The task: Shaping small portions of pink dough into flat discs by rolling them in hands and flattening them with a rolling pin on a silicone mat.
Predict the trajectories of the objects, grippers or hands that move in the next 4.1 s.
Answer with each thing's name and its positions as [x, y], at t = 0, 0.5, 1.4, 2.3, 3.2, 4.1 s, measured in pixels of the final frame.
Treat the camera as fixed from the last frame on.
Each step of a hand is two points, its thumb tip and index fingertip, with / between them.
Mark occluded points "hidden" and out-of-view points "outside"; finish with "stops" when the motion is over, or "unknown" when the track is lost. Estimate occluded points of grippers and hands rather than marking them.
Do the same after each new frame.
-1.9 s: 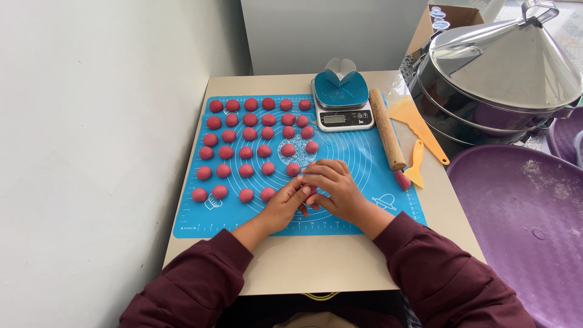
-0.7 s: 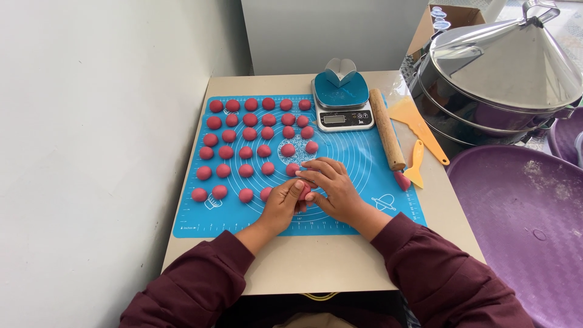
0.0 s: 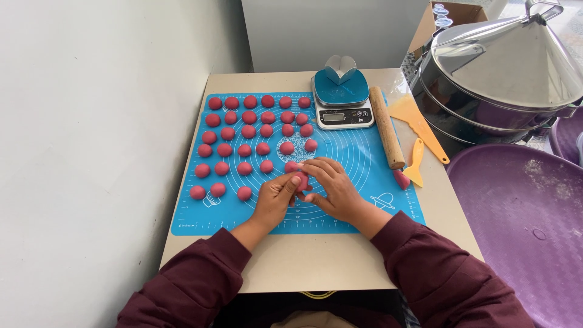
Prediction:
pink dough ball: [301, 181] [299, 180] [306, 192] [305, 191] [301, 185] [303, 198]
left hand: [296, 178]/[307, 172] [304, 185]/[305, 173] [301, 179]/[298, 207] [319, 198]/[312, 186] [306, 184]/[301, 185] [304, 186]/[309, 174]
right hand: [302, 202]/[298, 168] [303, 188]/[304, 174] [302, 202]/[305, 189] [307, 188]/[313, 189] [299, 192]/[299, 179] [303, 196]/[307, 191]

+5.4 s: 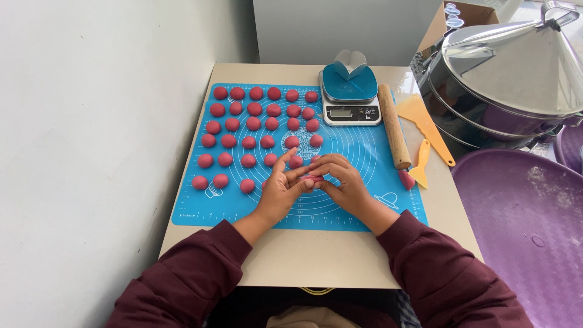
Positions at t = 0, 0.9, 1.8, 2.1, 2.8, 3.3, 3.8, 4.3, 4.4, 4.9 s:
pink dough ball: [312, 181] [303, 176] [312, 176] [311, 179] [310, 196] [312, 185] [306, 178] [309, 189] [310, 185] [297, 173]
left hand: [313, 182]/[295, 149] [305, 176]/[316, 174] [308, 177]/[319, 165] [305, 175]/[320, 173] [313, 187]/[315, 201] [314, 185]/[321, 174] [308, 175]/[317, 180] [311, 185]/[318, 185] [318, 184]/[322, 184] [300, 173]/[305, 183]
right hand: [310, 183]/[309, 173] [305, 186]/[310, 184] [315, 172]/[311, 170] [307, 183]/[309, 171] [303, 199]/[298, 179] [307, 192]/[317, 188] [307, 187]/[308, 169] [303, 192]/[303, 182] [306, 185]/[306, 181] [302, 186]/[303, 169]

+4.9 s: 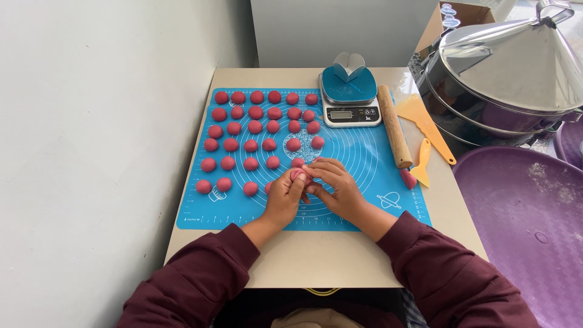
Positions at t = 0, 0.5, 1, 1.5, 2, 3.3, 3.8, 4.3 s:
pink dough ball: [299, 175] [309, 188] [317, 174] [305, 179] [307, 186] [309, 187] [308, 182] [312, 189]
left hand: [302, 174]/[307, 184] [313, 192]/[320, 181] [317, 180]/[320, 170] [308, 178]/[316, 178] [311, 193]/[314, 164] [306, 190]/[296, 154] [305, 179]/[316, 168] [320, 189]/[323, 173]
right hand: [304, 188]/[305, 171] [308, 194]/[304, 179] [319, 176]/[319, 173] [307, 187]/[315, 181] [304, 190]/[307, 183] [306, 196]/[311, 179] [310, 190]/[308, 172] [306, 189]/[318, 184]

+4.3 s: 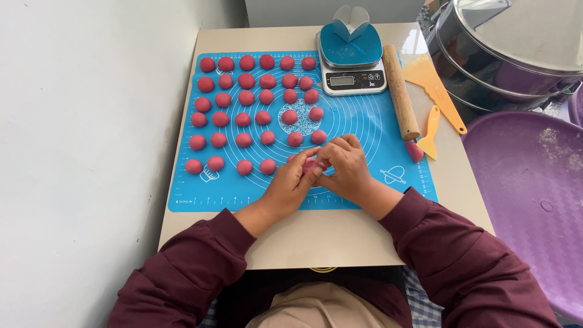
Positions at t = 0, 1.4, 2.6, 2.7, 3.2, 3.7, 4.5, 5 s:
left hand: [320, 168]/[323, 149] [325, 193]/[334, 157] [337, 194]/[336, 159] stops
right hand: [305, 167]/[318, 161] [428, 190]/[461, 166] [451, 185]/[480, 163] [448, 211]/[469, 183] [426, 187]/[464, 155] [380, 192]/[407, 160] [384, 183]/[412, 148] [399, 245]/[406, 210]

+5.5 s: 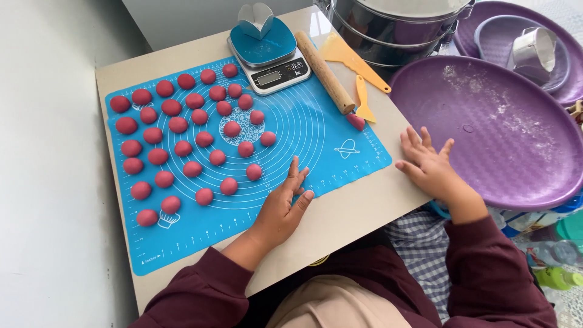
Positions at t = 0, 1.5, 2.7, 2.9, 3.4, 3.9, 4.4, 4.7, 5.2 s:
pink dough ball: hidden hidden hidden [426, 177] [416, 179] [282, 158] stops
wooden rolling pin: [324, 73] [324, 73] [324, 73] [324, 73] [324, 73] [324, 73] [324, 73] [324, 73] [331, 58]
left hand: [310, 192]/[298, 160] [317, 199]/[301, 163] [316, 199]/[301, 163] [318, 198]/[303, 161] [300, 192]/[299, 162] [213, 157]/[213, 137] [248, 165]/[248, 151] [264, 174]/[257, 165] [265, 179]/[253, 168]
right hand: [397, 164]/[399, 134] [394, 166]/[416, 130] [361, 172]/[376, 132] [426, 154]/[411, 129] [392, 189]/[393, 167] [278, 172]/[265, 152] [285, 137]/[283, 127] [330, 87]/[343, 66] [345, 82]/[348, 66]

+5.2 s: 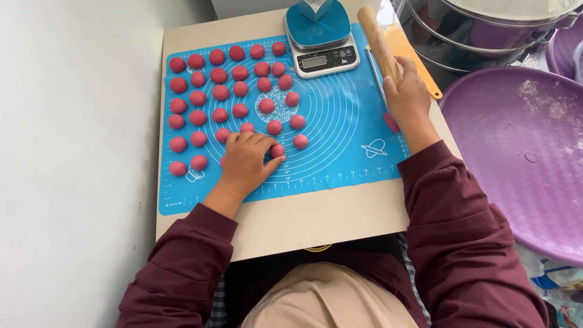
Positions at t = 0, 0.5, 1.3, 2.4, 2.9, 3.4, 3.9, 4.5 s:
pink dough ball: [277, 151] [320, 183] [320, 187] [320, 190] [319, 183] [320, 193] [320, 182] [317, 149]
wooden rolling pin: [381, 49] [364, 59] [313, 178] [316, 179] [313, 164] [315, 184] [315, 190] [309, 151]
left hand: [284, 158]/[276, 145] [322, 190]/[323, 178] [290, 159]/[284, 129] [318, 162]/[285, 125] [311, 130]/[278, 102] [320, 176]/[287, 137] [321, 192]/[288, 146] [304, 118]/[273, 93]
right hand: [390, 77]/[398, 60] [359, 101]/[365, 82] [330, 156]/[334, 130] [327, 158]/[327, 131] [319, 138]/[327, 105] [322, 167]/[326, 139] [328, 182]/[331, 151] [310, 124]/[326, 92]

